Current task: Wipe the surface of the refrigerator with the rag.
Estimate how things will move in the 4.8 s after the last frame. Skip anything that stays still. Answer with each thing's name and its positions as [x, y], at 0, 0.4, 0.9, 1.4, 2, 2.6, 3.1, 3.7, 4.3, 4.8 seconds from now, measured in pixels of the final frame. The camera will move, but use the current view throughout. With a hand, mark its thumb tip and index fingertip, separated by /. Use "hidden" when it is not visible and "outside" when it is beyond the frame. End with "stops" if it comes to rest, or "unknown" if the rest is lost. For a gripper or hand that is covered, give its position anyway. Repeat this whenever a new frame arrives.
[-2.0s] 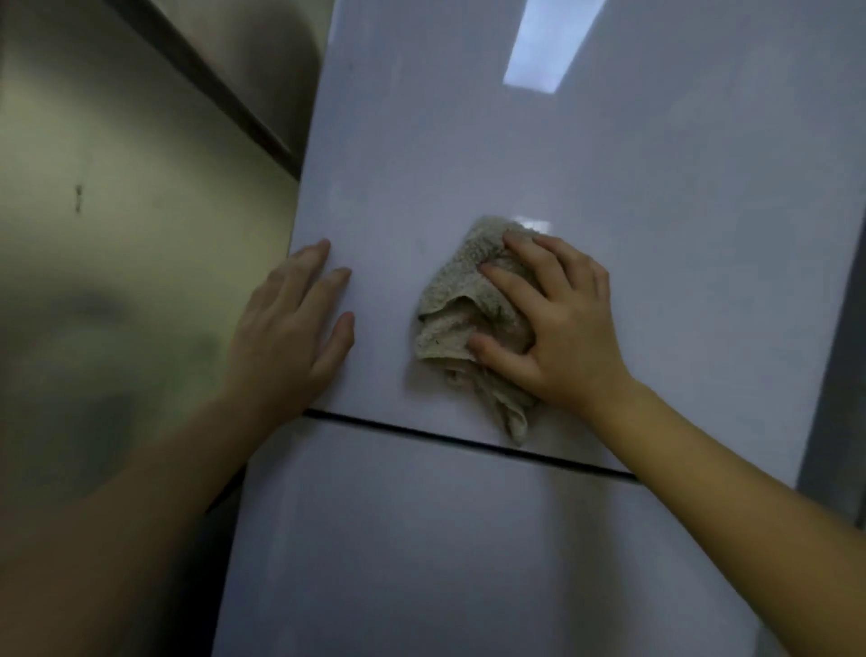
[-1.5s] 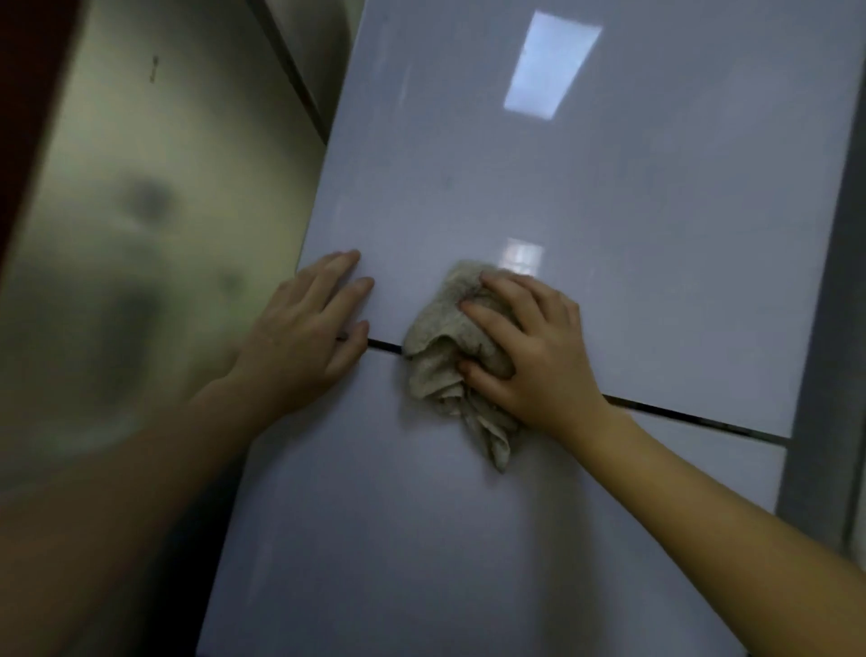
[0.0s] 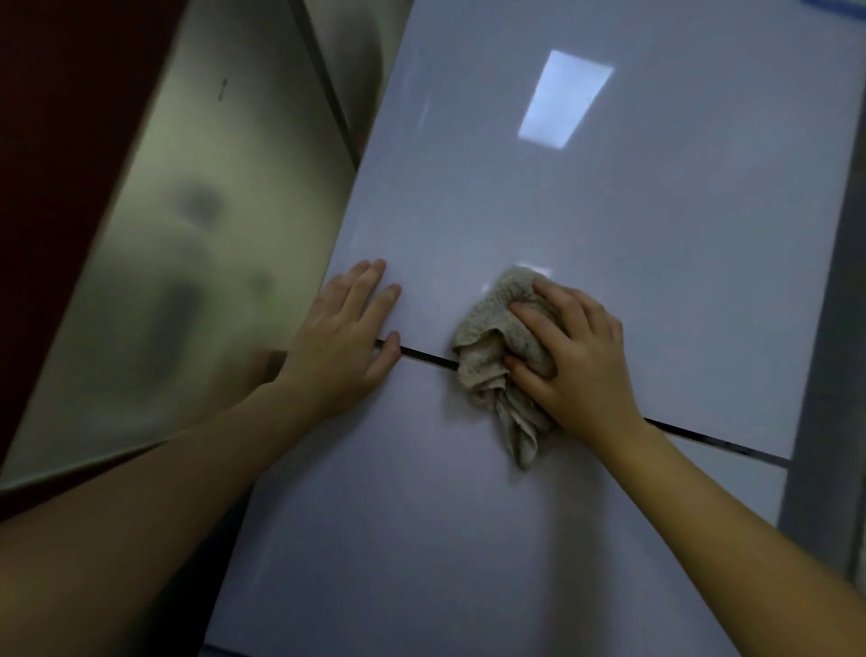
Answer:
gray rag: [505, 359] [557, 384] [515, 453] [536, 439] [656, 477] [406, 408] [389, 379] [387, 269] [554, 27] outside
left hand: [391, 331]/[386, 289] [395, 338]/[388, 288] [392, 340]/[384, 288] [394, 337]/[388, 286] [384, 335]/[380, 285] [311, 460]/[310, 408] [315, 440]/[315, 388] [344, 322]/[324, 271] [466, 35]/[453, 18] [485, 4]/outside
right hand: [510, 353]/[520, 306] [560, 377]/[579, 332] [517, 444]/[534, 398] [544, 435]/[558, 389] [658, 470]/[670, 423] [413, 411]/[417, 359] [389, 380]/[392, 332] [391, 266]/[394, 221] [564, 25]/outside outside

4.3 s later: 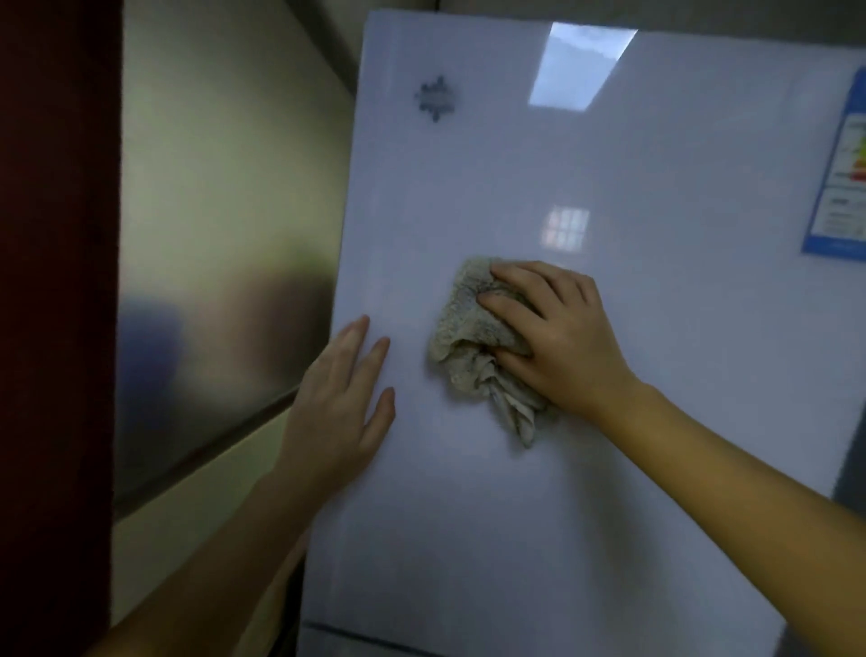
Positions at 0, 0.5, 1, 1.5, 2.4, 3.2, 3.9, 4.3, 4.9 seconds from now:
gray rag: [483, 343] [546, 288] [460, 127] [363, 184] [530, 256] [628, 409] [737, 318] [752, 537] [794, 400]
left hand: [386, 386]/[375, 337] [403, 339]/[391, 294] [395, 345]/[394, 297] [394, 347]/[393, 298] [418, 340]/[395, 294] [518, 342]/[499, 291] [551, 364]/[528, 316] [557, 368]/[531, 317] [551, 380]/[530, 325]
right hand: [494, 337]/[494, 291] [555, 283]/[559, 231] [464, 113]/[483, 53] [364, 184]/[366, 126] [539, 254]/[527, 196] [636, 417]/[611, 363] [735, 321]/[734, 258] [755, 543]/[727, 490] [795, 396]/[805, 342]

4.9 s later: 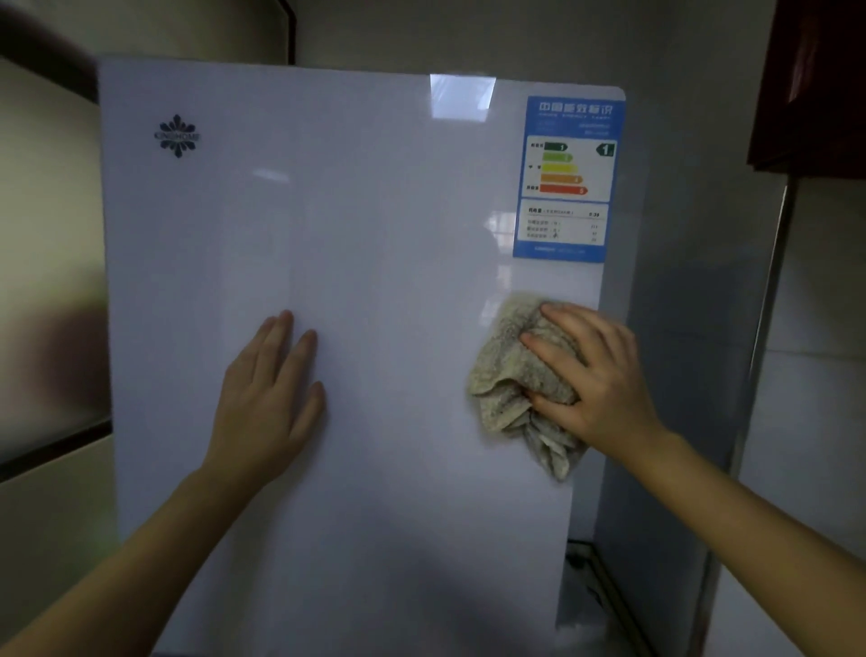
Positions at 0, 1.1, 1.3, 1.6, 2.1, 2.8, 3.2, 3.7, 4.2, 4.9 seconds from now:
gray rag: [525, 379] [335, 451] [321, 571] [282, 452] [230, 472] [186, 355] [195, 560] [152, 404] [202, 608] [194, 615]
left hand: [315, 381]/[301, 331] [194, 447]/[183, 405] [180, 473]/[168, 428] [173, 486]/[164, 438] [165, 492]/[160, 446] [155, 503]/[152, 458] [138, 552]/[134, 503] [125, 563]/[122, 512] [130, 597]/[124, 541] [142, 647]/[129, 597]
right hand: [524, 376]/[533, 326] [344, 445]/[334, 399] [331, 559]/[314, 530] [292, 447]/[283, 402] [246, 465]/[237, 420] [186, 351]/[196, 306] [202, 544]/[196, 521] [159, 402]/[162, 358] [218, 584]/[201, 570] [194, 607]/[200, 564]

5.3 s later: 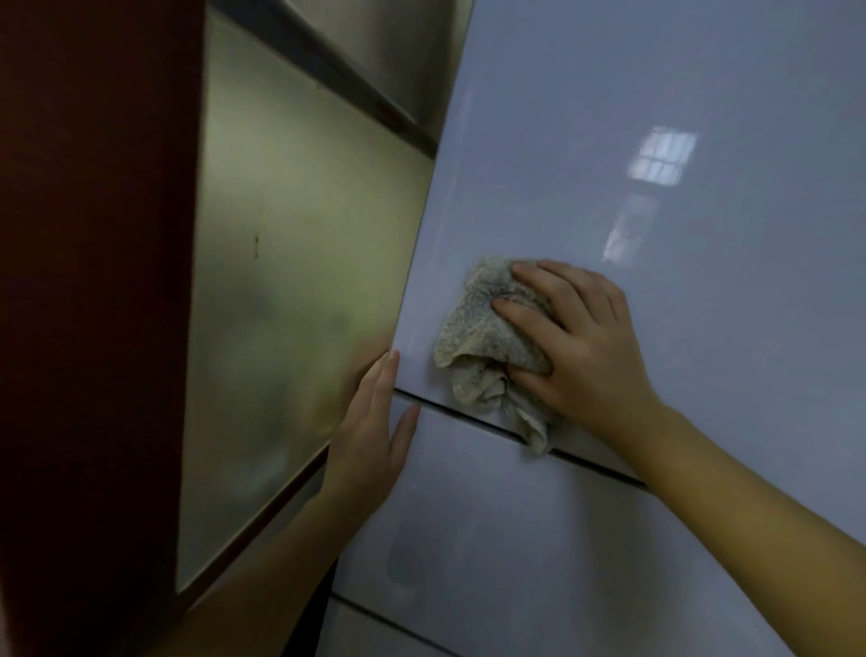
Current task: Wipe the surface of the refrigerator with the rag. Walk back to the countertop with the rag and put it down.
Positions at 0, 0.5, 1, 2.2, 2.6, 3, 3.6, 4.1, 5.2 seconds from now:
gray rag: [492, 345] [443, 300] [484, 385] [724, 350] [707, 473] outside [864, 545] outside hidden
left hand: [414, 403]/[390, 351] [411, 442]/[384, 386] [406, 454]/[382, 402] [511, 382]/[498, 322] [546, 363]/[527, 299] [596, 308]/[580, 247] [581, 309]/[574, 257] [604, 252]/[590, 200] outside
right hand: [499, 339]/[509, 292] [451, 303]/[462, 247] [487, 378]/[500, 331] [733, 351]/[779, 299] [705, 476]/[726, 415] outside outside outside unknown

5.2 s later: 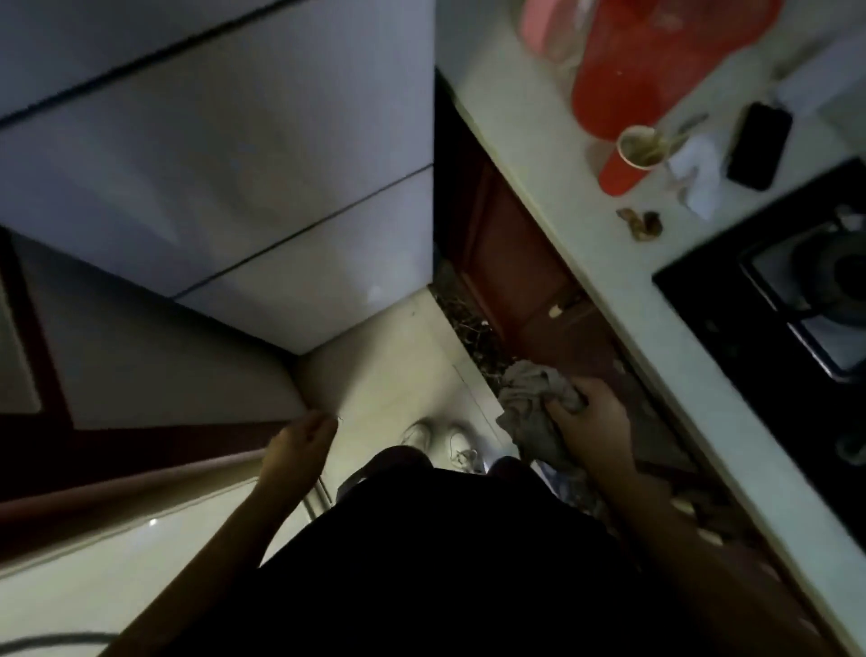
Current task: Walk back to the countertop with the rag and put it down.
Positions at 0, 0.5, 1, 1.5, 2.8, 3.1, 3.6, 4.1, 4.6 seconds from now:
gray rag: [536, 406] [587, 591] outside outside outside outside outside hidden hidden
left hand: [336, 418]/[342, 429] [418, 425]/[420, 429] [603, 601]/[594, 613] outside outside outside outside outside outside
right hand: [550, 399]/[553, 399] [603, 605]/[618, 597] outside outside outside outside outside unknown

